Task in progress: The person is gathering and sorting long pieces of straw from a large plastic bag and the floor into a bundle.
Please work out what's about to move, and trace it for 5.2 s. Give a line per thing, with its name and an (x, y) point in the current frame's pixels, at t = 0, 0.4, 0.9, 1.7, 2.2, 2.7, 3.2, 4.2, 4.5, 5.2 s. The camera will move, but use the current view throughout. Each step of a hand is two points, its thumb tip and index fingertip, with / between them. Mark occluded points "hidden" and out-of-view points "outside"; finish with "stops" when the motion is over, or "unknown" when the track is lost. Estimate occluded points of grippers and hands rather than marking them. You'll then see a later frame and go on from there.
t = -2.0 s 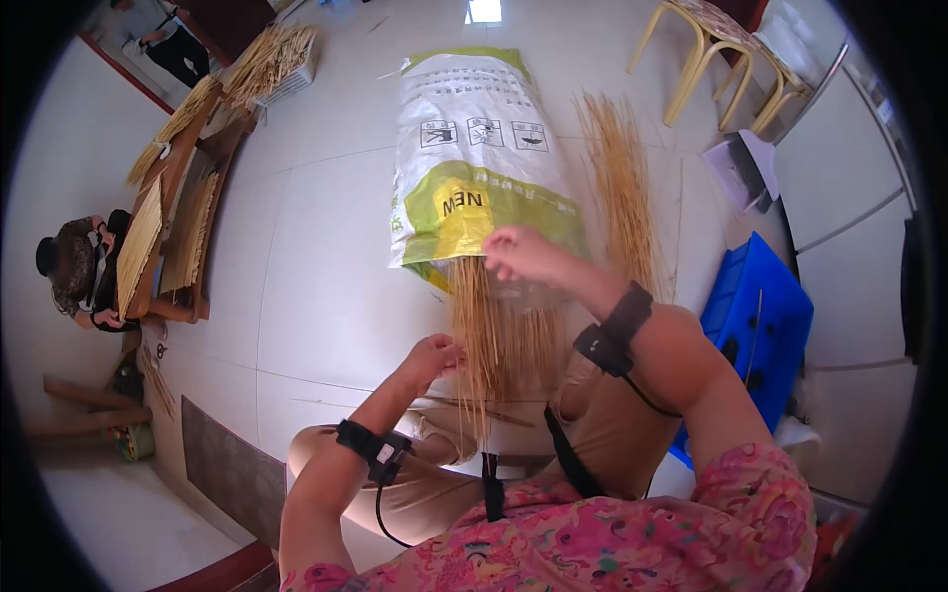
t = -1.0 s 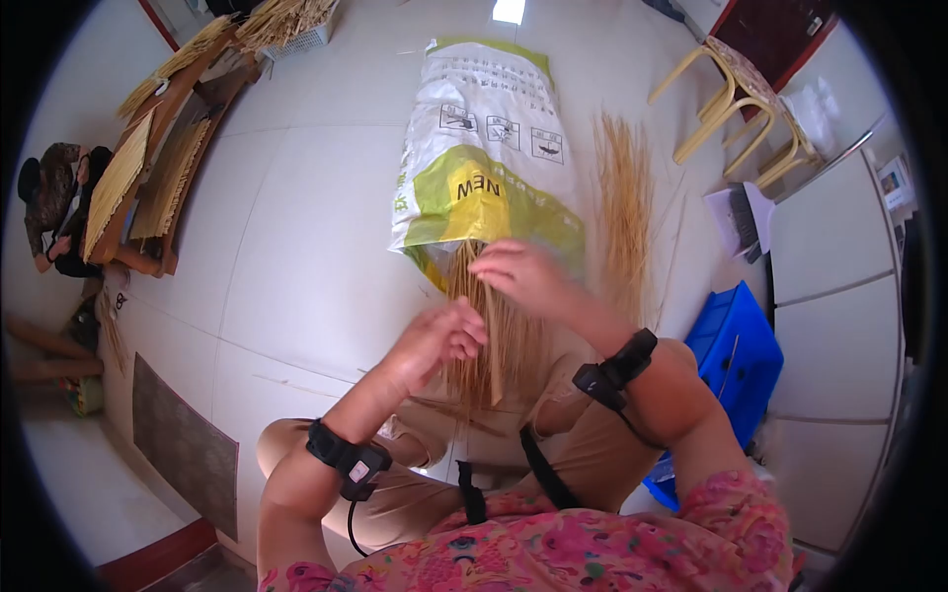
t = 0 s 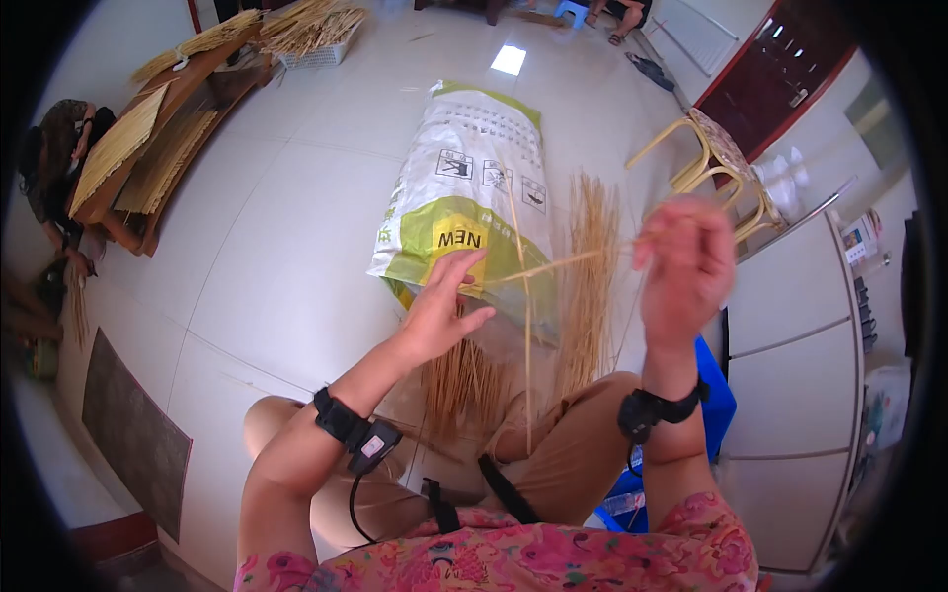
long straw stalk: (652, 241) (595, 156) (618, 213) (578, 229) (566, 259) (601, 260) (602, 241) (568, 264) (498, 241) (546, 251)
thin straw stalk: (526, 296) (487, 266) (542, 214) hidden hidden hidden hidden hidden hidden hidden
left hand: (489, 312)/(484, 253) (485, 300)/(469, 258) (469, 301)/(464, 265) (417, 310)/(409, 314) (429, 283)/(431, 290) (429, 298)/(424, 300) (434, 383)/(433, 339) (347, 315)/(358, 327) (419, 328)/(427, 322) (420, 322)/(430, 321)
right hand: (680, 218)/(670, 211) (508, 241)/(506, 239) (554, 234)/(550, 230) (526, 261)/(517, 264) (522, 277)/(513, 284) (638, 221)/(620, 232) (634, 206)/(620, 217) (602, 226)/(591, 233) (472, 288)/(459, 289) (475, 293)/(462, 297)

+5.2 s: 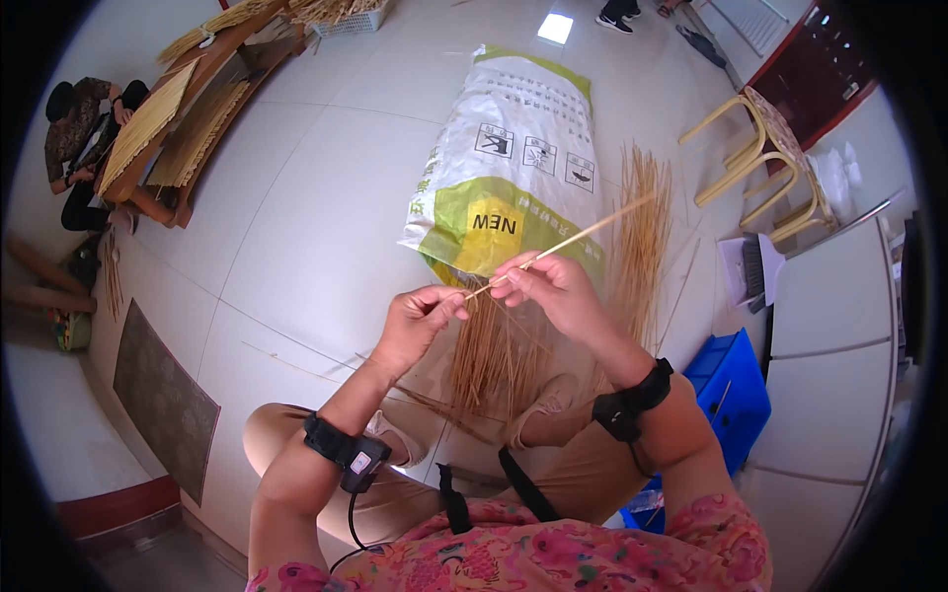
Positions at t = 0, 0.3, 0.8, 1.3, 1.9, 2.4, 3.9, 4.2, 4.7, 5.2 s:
long straw stalk: (592, 229) (600, 217) (586, 224) (581, 227) (573, 223) (570, 176) (602, 206) (607, 211) (604, 212) (612, 217)
left hand: (458, 297)/(469, 296) (442, 302)/(447, 300) (438, 293)/(438, 283) (443, 302)/(447, 303) (464, 317)/(464, 316) (454, 301)/(456, 305) (456, 309)/(464, 301) (458, 313)/(459, 318) (441, 309)/(443, 313) (444, 309)/(446, 314)
right hand: (517, 270)/(503, 273) (569, 227)/(548, 243) (535, 246)/(523, 256) (506, 266)/(494, 275) (478, 298)/(479, 303) (474, 304)/(470, 311) (538, 237)/(533, 252) (495, 280)/(493, 289) (627, 192)/(616, 207) (659, 189)/(647, 197)

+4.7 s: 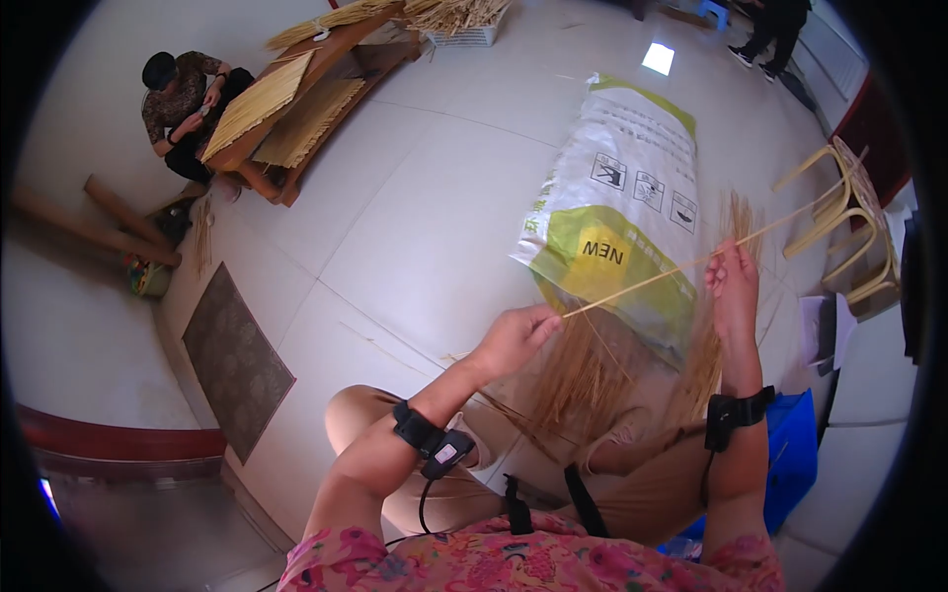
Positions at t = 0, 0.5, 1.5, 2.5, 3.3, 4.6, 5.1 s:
long straw stalk: (711, 255) (716, 260) (738, 252) (725, 240) (723, 245) (728, 246) (726, 230)
left hand: (556, 323)/(556, 328) (559, 323)/(558, 329) (567, 330)/(574, 329) (563, 340)/(564, 342) (557, 322)/(556, 328) (566, 323)/(570, 319) (563, 343)/(554, 341)
right hand: (731, 239)/(720, 251) (757, 239)/(746, 245) (760, 235)/(746, 240) (726, 237)/(711, 246) (728, 238)/(713, 246) (732, 239)/(717, 247) (708, 244)/(697, 255)

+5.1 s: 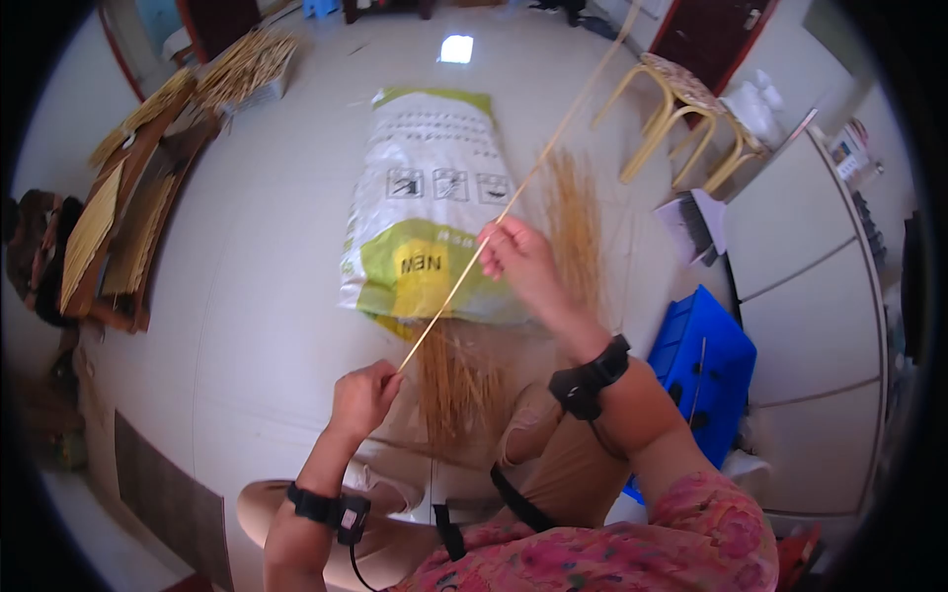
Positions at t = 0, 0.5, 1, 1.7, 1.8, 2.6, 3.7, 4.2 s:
long straw stalk: (511, 203) (546, 203) (643, 229) (606, 270) hidden hidden hidden hidden
left hand: (396, 379)/(388, 380) (387, 365)/(388, 372) (377, 368)/(366, 338) (389, 383)/(384, 353) (392, 385)/(387, 357) (391, 420)/(387, 402) (398, 422)/(391, 408) (401, 426)/(395, 411)
right hand: (489, 228)/(483, 243) (512, 218)/(511, 238) (643, 223)/(635, 225) (615, 249)/(607, 249) (586, 259)/(579, 260) (461, 373)/(445, 370) (470, 382)/(444, 369) (491, 345)/(481, 333)

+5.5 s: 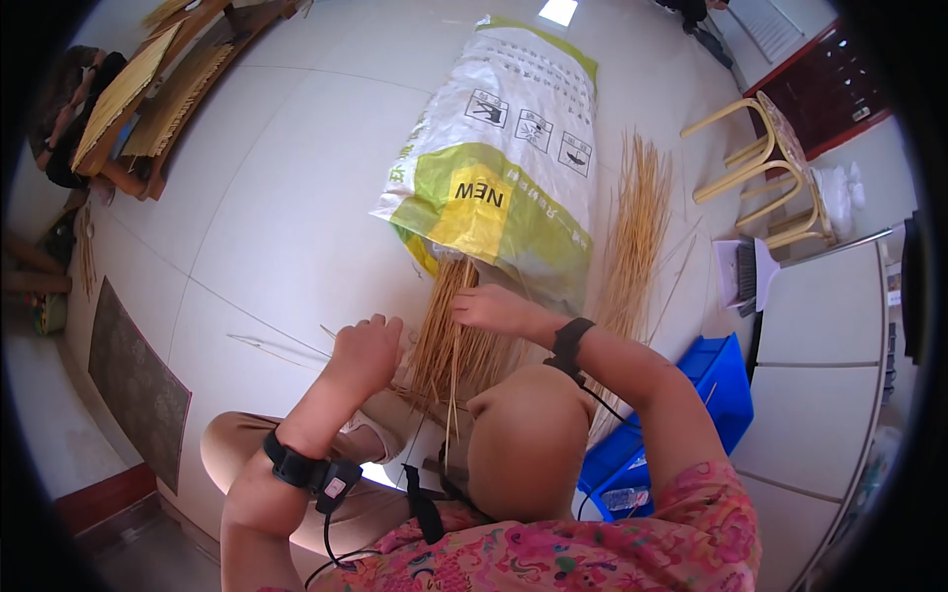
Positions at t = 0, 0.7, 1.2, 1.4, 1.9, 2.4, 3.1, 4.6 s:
large white and green plastic bag: (504, 145) (504, 145) (504, 145) (504, 145) (504, 145) (504, 145) (510, 144) (370, 196)
long straw stalk: (456, 348) (466, 337) (467, 318) (470, 331) hidden hidden hidden hidden
left hand: (397, 352)/(392, 329) (398, 359)/(384, 322) (393, 332)/(375, 293) (409, 340)/(397, 305) (414, 295)/(395, 265) (391, 242)/(381, 186) (390, 196)/(395, 188) (391, 316)/(362, 308)
right hand: (469, 321)/(467, 318) (478, 260)/(473, 259) (481, 256)/(467, 243) (522, 205)/(522, 192) (495, 324)/(507, 312) (508, 308)/(545, 324) (510, 262)/(517, 256) (538, 282)/(534, 256)

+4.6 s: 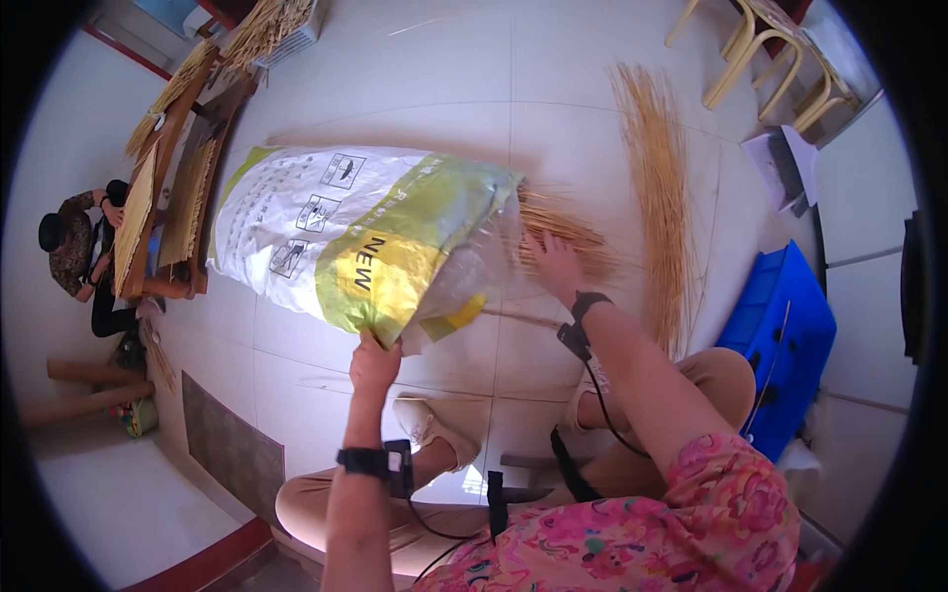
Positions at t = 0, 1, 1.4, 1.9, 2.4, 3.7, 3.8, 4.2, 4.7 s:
long straw stalk: hidden (528, 268) (551, 277) (576, 272) (581, 240) (811, 334) (770, 271) (585, 203) (513, 183)
left hand: (399, 342)/(374, 341) (469, 378)/(459, 353) (480, 320)/(480, 279) (523, 286)/(528, 281) (517, 304)/(517, 301) (428, 311)/(427, 271) (444, 329)/(471, 307) (476, 352)/(486, 354) (484, 321)/(495, 318)
right hand: (545, 259)/(531, 235) (589, 276)/(592, 271) (622, 290)/(626, 290) (637, 287)/(638, 283) (658, 227)/(661, 210) unknown

